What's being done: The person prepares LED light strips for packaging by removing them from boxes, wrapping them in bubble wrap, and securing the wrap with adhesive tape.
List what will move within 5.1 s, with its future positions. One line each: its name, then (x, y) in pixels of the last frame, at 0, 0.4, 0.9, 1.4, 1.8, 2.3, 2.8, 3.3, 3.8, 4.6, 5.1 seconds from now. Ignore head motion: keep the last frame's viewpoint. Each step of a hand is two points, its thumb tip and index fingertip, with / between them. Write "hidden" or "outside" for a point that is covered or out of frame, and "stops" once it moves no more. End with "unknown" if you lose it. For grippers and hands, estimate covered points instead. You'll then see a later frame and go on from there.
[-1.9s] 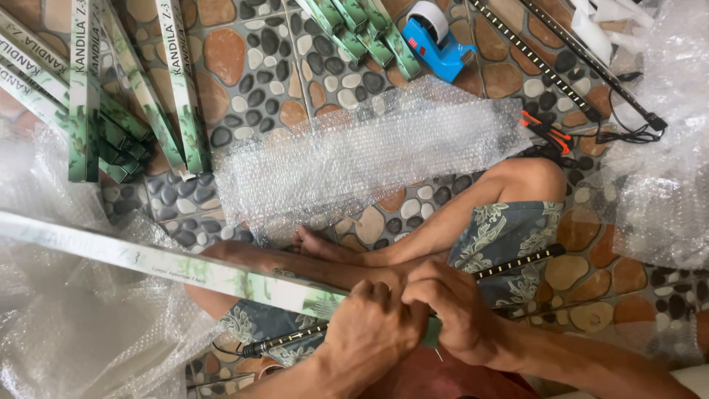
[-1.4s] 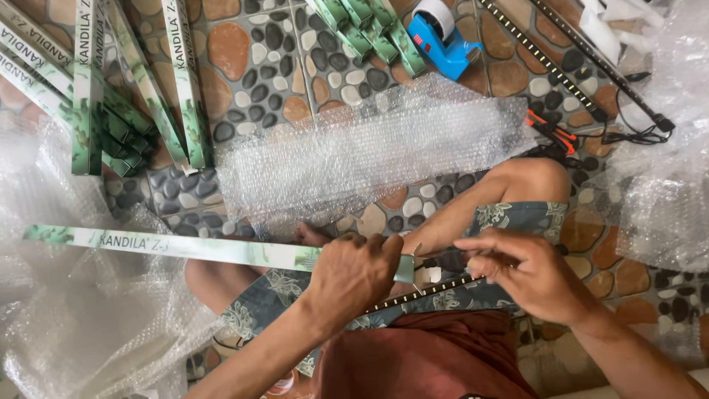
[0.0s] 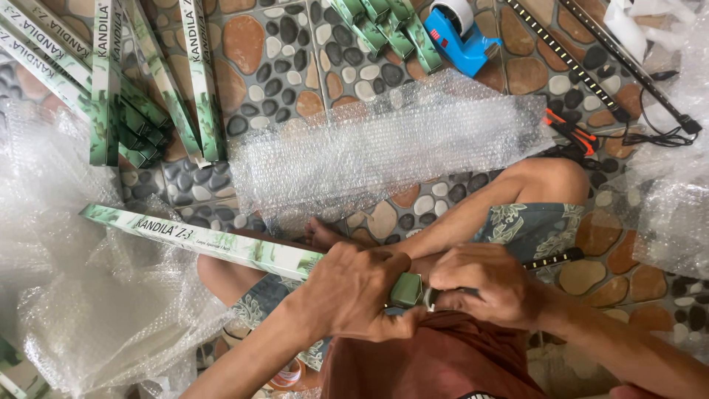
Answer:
green and white Kandila box: (249, 253) (249, 248) (240, 231) outside outside stops
black LED light strip with cord: (537, 263) (537, 263) (537, 263) (537, 263) (449, 199) (371, 151) (381, 151) (372, 161) (408, 285) stops
clear bubble wrap sheet: (388, 150) (388, 150) (388, 150) (388, 150) (388, 150) (388, 150) (388, 150) (388, 150) (375, 145) (364, 146) (363, 138)
left hand: (418, 309)/(391, 280) (421, 344)/(406, 273) (459, 322)/(444, 275) (363, 88)/(363, 88) (379, 151)/(366, 135) (240, 217)/(240, 206) (256, 187)/(256, 174) (236, 205)/(226, 202) (316, 160)/(310, 123) (270, 185)/(272, 185) (305, 235)/(304, 203)
right hand: (433, 304)/(430, 285) (427, 306)/(426, 298) (475, 271)/(442, 256) (492, 234)/(490, 223) (468, 273)/(466, 262) (451, 178)/(455, 162) (434, 161)/(439, 150) (442, 179)/(445, 170) (442, 130)/(442, 109) (483, 134)/(477, 136) (443, 237)/(445, 220)

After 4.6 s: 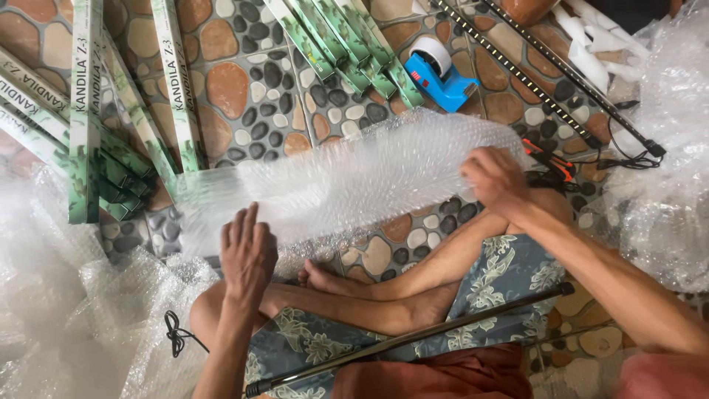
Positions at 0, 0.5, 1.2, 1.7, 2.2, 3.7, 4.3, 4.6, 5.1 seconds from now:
black LED light strip with cord: (410, 338) (410, 338) (379, 215) (356, 196) (354, 196) (365, 188) (357, 186) (362, 197) (368, 173)
clear bubble wrap sheet: (354, 186) (353, 179) (353, 179) (353, 179) (353, 179) (356, 180) (357, 183) (362, 194) (368, 175)
left hand: (262, 233)/(264, 232) (300, 278)/(297, 246) (175, 264)/(175, 270) (192, 236)/(182, 225) (330, 212)/(328, 197) (338, 203)/(331, 197) (340, 195)/(326, 197) (348, 202)/(325, 203) (369, 188)/(357, 176)
right hand: (469, 168)/(463, 171) (439, 274)/(440, 255) (423, 211)/(423, 197) (388, 199)/(391, 187) (395, 203)/(400, 192) (406, 178)/(410, 178) (404, 182)/(415, 169) (408, 177)/(418, 174) (383, 184)/(386, 150)

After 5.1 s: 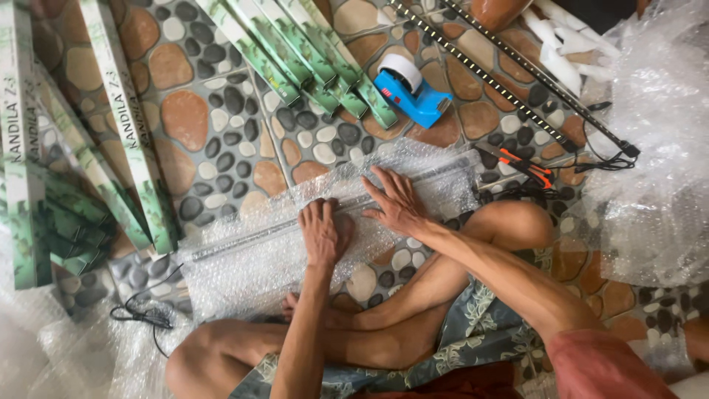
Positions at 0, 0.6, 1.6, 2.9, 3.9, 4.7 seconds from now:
black LED light strip with cord: (343, 207) (325, 244) (355, 249) (343, 205) (299, 199) (273, 196)
clear bubble wrap sheet: (343, 207) (327, 244) (357, 248) (343, 203) (297, 199) (266, 200)
left hand: (347, 215)/(333, 204) (289, 335)/(273, 326) (362, 291)/(355, 293) (366, 240)/(348, 268) (315, 236)/(320, 219) (297, 217)/(290, 201)
right hand: (361, 212)/(362, 177) (439, 110)/(446, 101) (448, 110)/(456, 111) (448, 108)/(451, 109) (432, 110)/(437, 98) (361, 248)/(364, 247)

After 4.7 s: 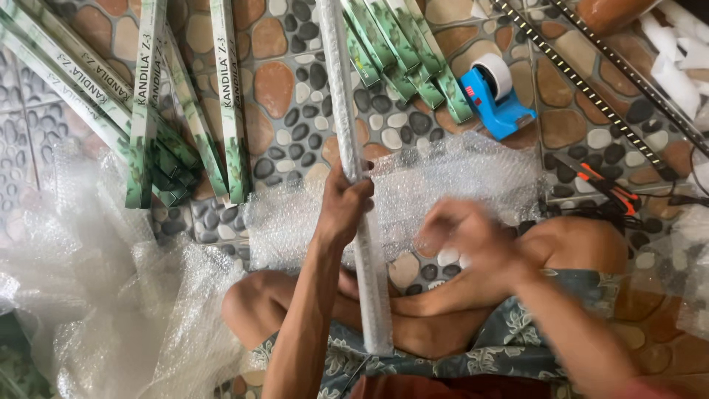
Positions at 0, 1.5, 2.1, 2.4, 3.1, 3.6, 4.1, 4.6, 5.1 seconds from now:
black LED light strip with cord: (351, 166) (480, 127) (623, 157) (493, 214) (590, 226) (526, 188) (506, 196) (448, 235) (469, 308)
clear bubble wrap sheet: (351, 166) (480, 127) (623, 157) (493, 214) (590, 226) (526, 188) (506, 196) (448, 235) (469, 308)
green and white Kandila box: (227, 78) (236, 72) (415, 315) (355, 322) (296, 336) (301, 316) (183, 243) (116, 160) (230, 244)
left hand: (369, 190)/(366, 174) (225, 234)/(215, 231) (256, 396)/(257, 370) (237, 345)/(245, 307) (474, 300)/(514, 299) (454, 266)/(481, 245) (435, 121)/(397, 112) (341, 148)/(322, 101) (417, 310)/(441, 295)
right hand: (424, 231)/(427, 231) (530, 269)/(550, 283) (588, 247)/(587, 215) (532, 306)/(538, 286) (641, 355)/(610, 351) (602, 352)/(600, 315) (604, 364)/(588, 347) (575, 377)/(561, 388) (534, 343)/(520, 328)

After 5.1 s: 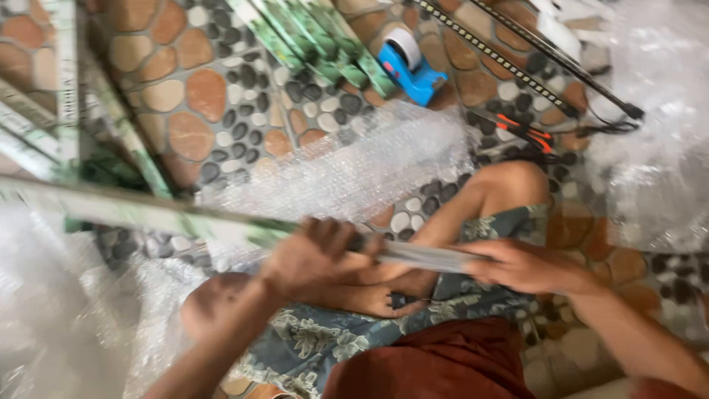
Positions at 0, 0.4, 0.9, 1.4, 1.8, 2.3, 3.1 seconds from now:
black LED light strip with cord: (410, 255) (393, 238) (337, 171) (384, 254) (368, 264) hidden hidden
clear bubble wrap sheet: (410, 255) (393, 238) (337, 171) (384, 254) (368, 264) hidden hidden
green and white Kandila box: (161, 216) (171, 240) (113, 240) (153, 275) (133, 272) (156, 284) (168, 281)
left hand: (355, 258)/(370, 235) (344, 260)/(335, 227) (272, 211)/(264, 178) (348, 271)/(348, 249) (322, 261)/(323, 253) (367, 268)/(369, 271) (384, 274)/(386, 279)
right hand: (467, 270)/(457, 263) (487, 275)/(493, 270) (496, 238)/(488, 256) (420, 273)/(428, 233) (414, 248)/(406, 255) (383, 286)/(365, 219) (424, 291)/(420, 288)

